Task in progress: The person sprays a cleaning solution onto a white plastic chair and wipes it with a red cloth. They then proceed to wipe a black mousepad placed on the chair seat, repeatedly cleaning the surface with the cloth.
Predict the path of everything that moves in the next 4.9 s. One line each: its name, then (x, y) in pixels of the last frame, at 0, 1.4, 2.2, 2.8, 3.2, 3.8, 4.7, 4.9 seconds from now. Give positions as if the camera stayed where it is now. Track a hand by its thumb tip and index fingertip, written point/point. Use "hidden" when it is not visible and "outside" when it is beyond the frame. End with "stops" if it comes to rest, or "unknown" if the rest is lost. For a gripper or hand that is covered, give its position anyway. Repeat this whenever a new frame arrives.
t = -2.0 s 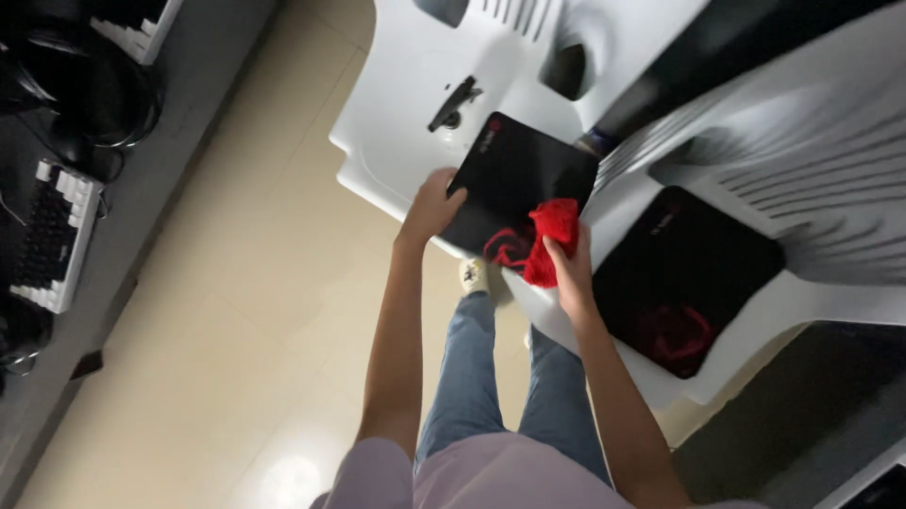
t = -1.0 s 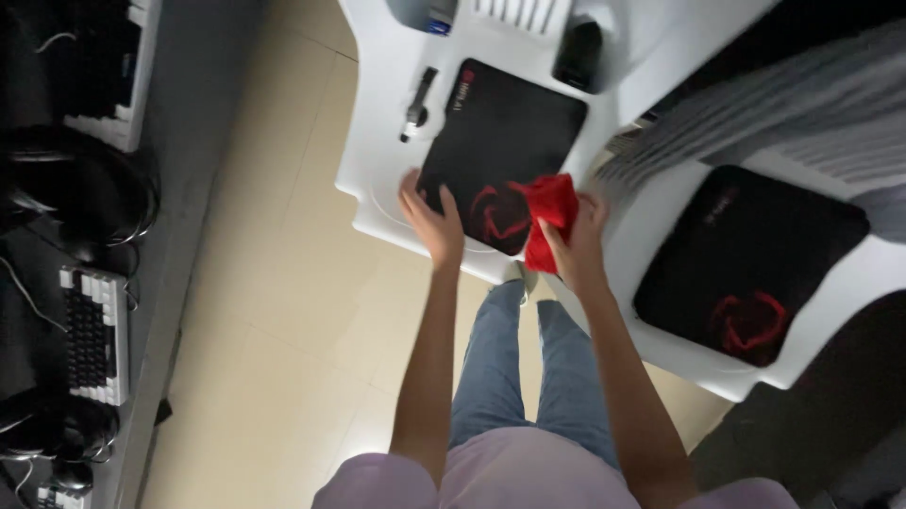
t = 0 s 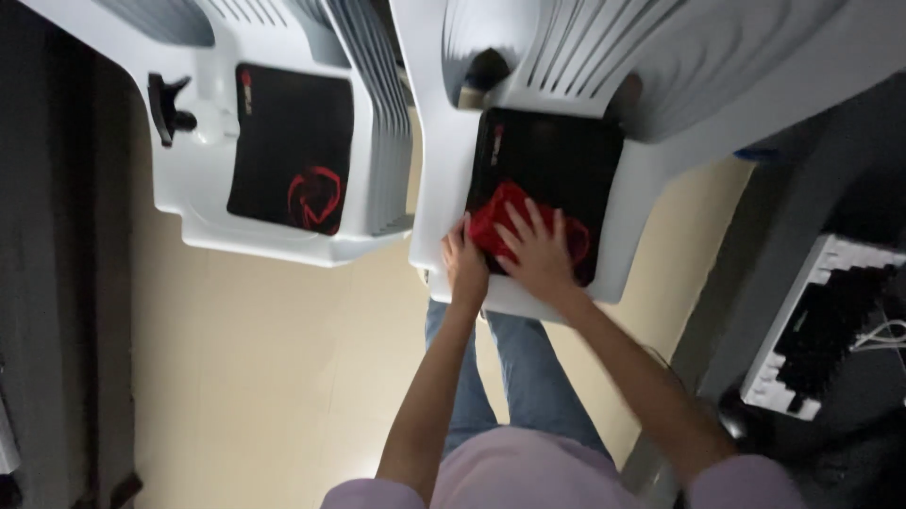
red cloth: (512, 226) (530, 139) (588, 147) (559, 254) (425, 244) (325, 179) (524, 124) (493, 196)
black mousepad with red logo: (545, 191) (546, 192) (541, 190) (501, 219) (361, 203) (287, 135) stops
left hand: (477, 240)/(469, 210) (481, 233)/(470, 206) (490, 237)/(476, 213) (460, 230)/(452, 229) (318, 224)/(305, 223) (237, 189)/(217, 166) (477, 250)/(466, 223) (474, 248)/(465, 224)
right hand: (500, 245)/(502, 213) (500, 172)/(518, 125) (557, 176)/(573, 132) (554, 266)/(555, 236) (433, 245)/(419, 222) (320, 194)/(341, 140) (491, 151)/(497, 109) (481, 228)/(485, 195)

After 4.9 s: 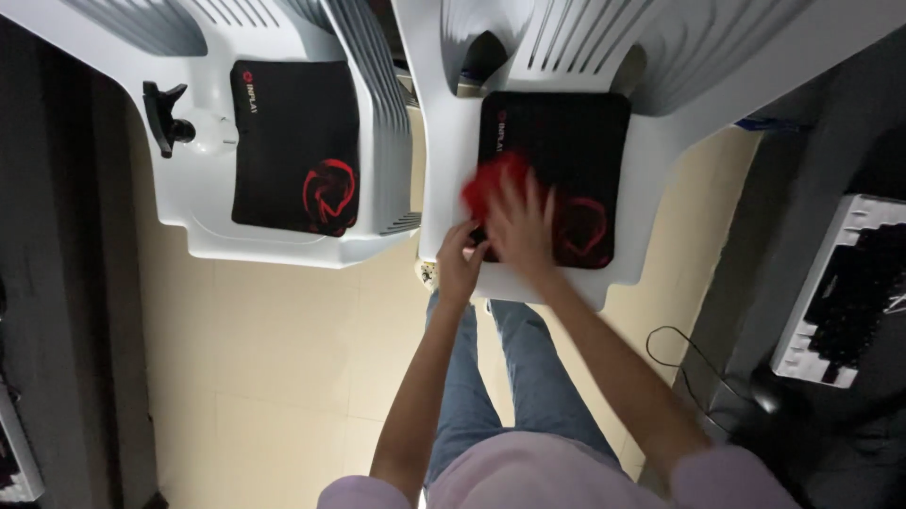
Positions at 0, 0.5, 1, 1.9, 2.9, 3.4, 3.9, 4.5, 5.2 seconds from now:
red cloth: (501, 191) (511, 126) (586, 105) (511, 185) (619, 232) (503, 223) (365, 174) (332, 166) (512, 199)
black mousepad with red logo: (553, 178) (552, 180) (550, 178) (554, 172) (549, 176) (438, 187) (297, 146) stops
left hand: (486, 245)/(475, 221) (474, 238)/(477, 221) (504, 241)/(476, 220) (496, 234)/(477, 212) (509, 200)/(497, 193) (399, 238)/(387, 229) (220, 172)/(203, 155) (235, 179)/(183, 133) (495, 263)/(493, 248)
right hand: (491, 225)/(493, 191) (486, 158)/(496, 118) (562, 145)/(563, 102) (491, 219)/(502, 180) (604, 247)/(642, 217) (520, 239)/(479, 201) (360, 191)/(377, 168) (319, 176)/(355, 150) (506, 225)/(513, 195)

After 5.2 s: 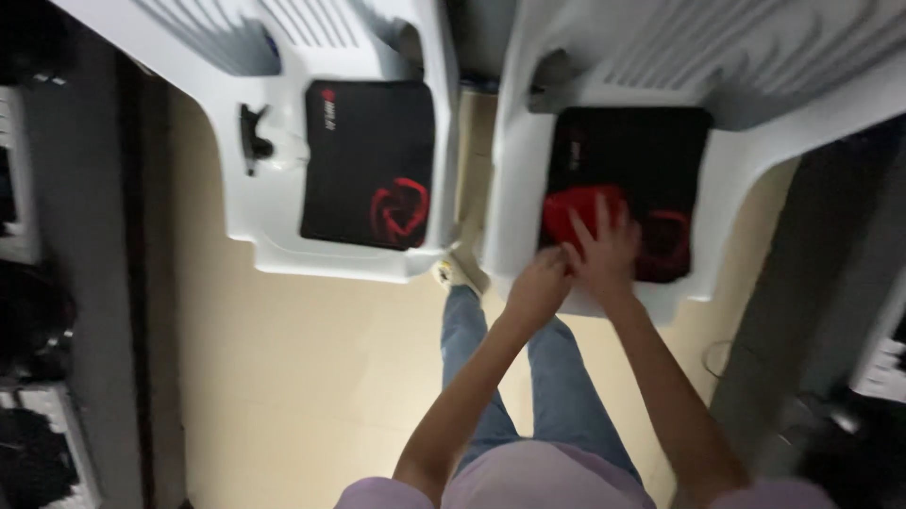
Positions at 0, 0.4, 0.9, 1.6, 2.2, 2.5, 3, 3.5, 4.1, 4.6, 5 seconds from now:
red cloth: (583, 216) (595, 128) (636, 117) (689, 123) (569, 224) (630, 128) (665, 260) (699, 247) (551, 244) (425, 182) (490, 215)
black mousepad with red logo: (626, 191) (622, 191) (621, 189) (624, 190) (623, 189) (623, 192) (626, 189) (624, 187) (495, 234) (373, 160) (368, 162)
left hand: (569, 281)/(566, 265) (567, 278)/(568, 247) (566, 262)/(569, 235) (567, 258)/(569, 244) (546, 232)/(532, 211) (572, 259)/(562, 219) (588, 246)/(568, 209) (586, 215)/(571, 188) (471, 268)/(457, 197) (311, 199)/(284, 157) (408, 225)/(406, 205)
right hand: (577, 242)/(585, 212) (574, 158)/(585, 115) (614, 155)/(615, 110) (658, 154)/(675, 103) (559, 248)/(561, 212) (606, 157)/(616, 109) (641, 291)/(659, 253) (690, 264)/(731, 226) (554, 263)/(530, 226) (421, 192)/(431, 153) (488, 232)/(501, 196)

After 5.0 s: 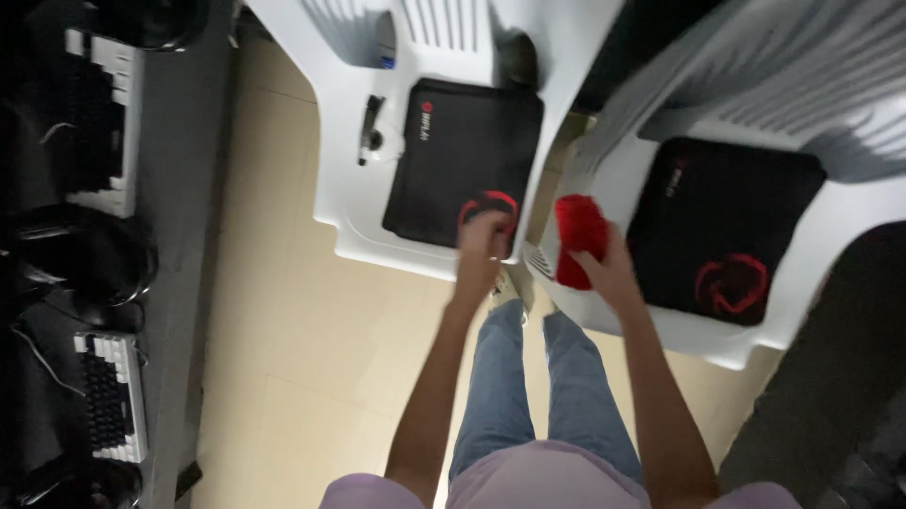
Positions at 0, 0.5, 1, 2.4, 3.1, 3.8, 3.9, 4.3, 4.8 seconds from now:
red cloth: (579, 238) (683, 213) (664, 285) (743, 294) (699, 202) (748, 302) (719, 310) (573, 288) (516, 208)
black mousepad with red logo: (723, 229) (716, 232) (719, 229) (712, 228) (715, 231) (689, 269) (664, 281) (515, 273) (458, 175)
left hand: (502, 237)/(504, 218) (632, 295)/(626, 272) (626, 282)/(633, 268) (651, 271)/(648, 244) (659, 272)/(643, 248) (692, 296)/(684, 285) (675, 308)/(673, 288) (510, 304)/(503, 299) (405, 219)/(395, 199)
right hand: (575, 254)/(592, 220) (656, 236)/(671, 197) (645, 298)/(657, 273) (710, 312)/(732, 288) (671, 232)/(688, 207) (765, 307)/(787, 274) (738, 312)/(688, 294) (596, 279)/(546, 260) (527, 200)/(511, 191)

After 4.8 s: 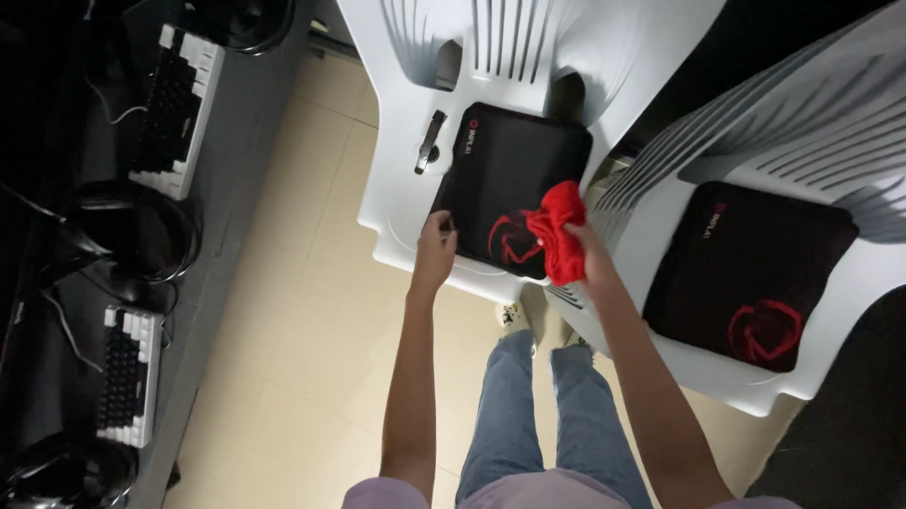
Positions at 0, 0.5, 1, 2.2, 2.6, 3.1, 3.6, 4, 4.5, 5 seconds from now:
red cloth: (561, 232) (659, 280) (723, 249) (767, 337) (849, 232) (796, 336) (793, 336) (821, 326) (636, 306) (555, 245)
black mousepad with red logo: (749, 274) (749, 274) (750, 273) (750, 272) (752, 272) (754, 273) (750, 273) (742, 286) (584, 259) (506, 204)
left hand: (454, 230)/(447, 211) (576, 290)/(577, 268) (659, 326)/(662, 292) (695, 316)/(689, 283) (693, 314)/(686, 279) (701, 305)/(691, 272) (708, 288)/(698, 268) (729, 291)/(731, 264) (568, 293)/(564, 248) (455, 214)/(441, 194)
right hand: (574, 224)/(557, 216) (661, 284)/(675, 262) (692, 268)/(708, 226) (731, 360)/(744, 319) (797, 247)/(834, 203) (759, 340)/(802, 311) (755, 340)/(798, 310) (806, 333)/(880, 313) (649, 315)/(642, 295) (556, 245)/(553, 228)

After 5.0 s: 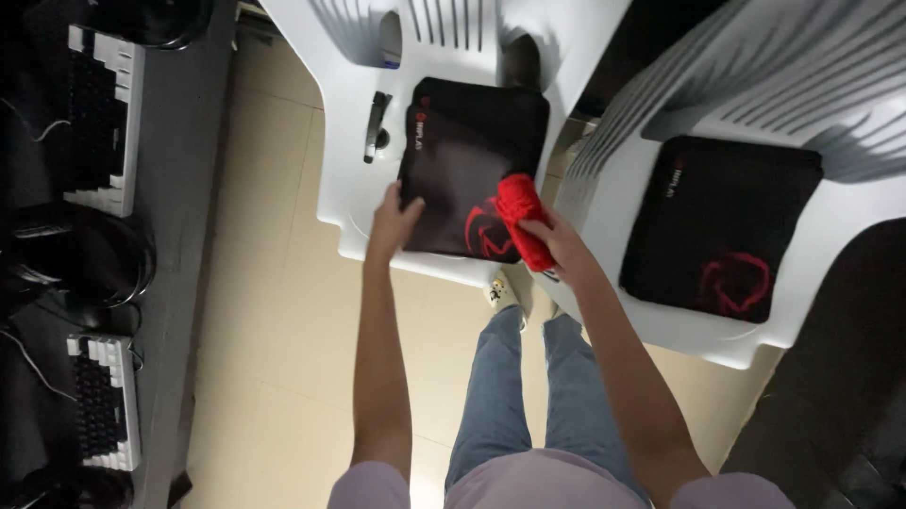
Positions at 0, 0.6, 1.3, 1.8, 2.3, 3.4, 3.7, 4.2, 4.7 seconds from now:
red cloth: (524, 219) (518, 211) (640, 255) (705, 254) (703, 168) (734, 238) (747, 179) (793, 195) (730, 284)
left hand: (418, 198)/(401, 177) (416, 184)/(400, 142) (571, 255)/(576, 246) (674, 265)/(666, 231) (653, 275)/(654, 242) (691, 302)/(662, 247) (692, 301)/(659, 245) (688, 304)/(664, 246) (698, 303)/(668, 243)
right hand: (524, 219)/(521, 201) (516, 216)/(527, 186) (676, 252)/(656, 233) (759, 264)/(805, 228) (662, 199)/(683, 146) (727, 270)/(740, 220) (715, 215)/(749, 160) (768, 230)/(805, 176) (712, 318)/(726, 270)

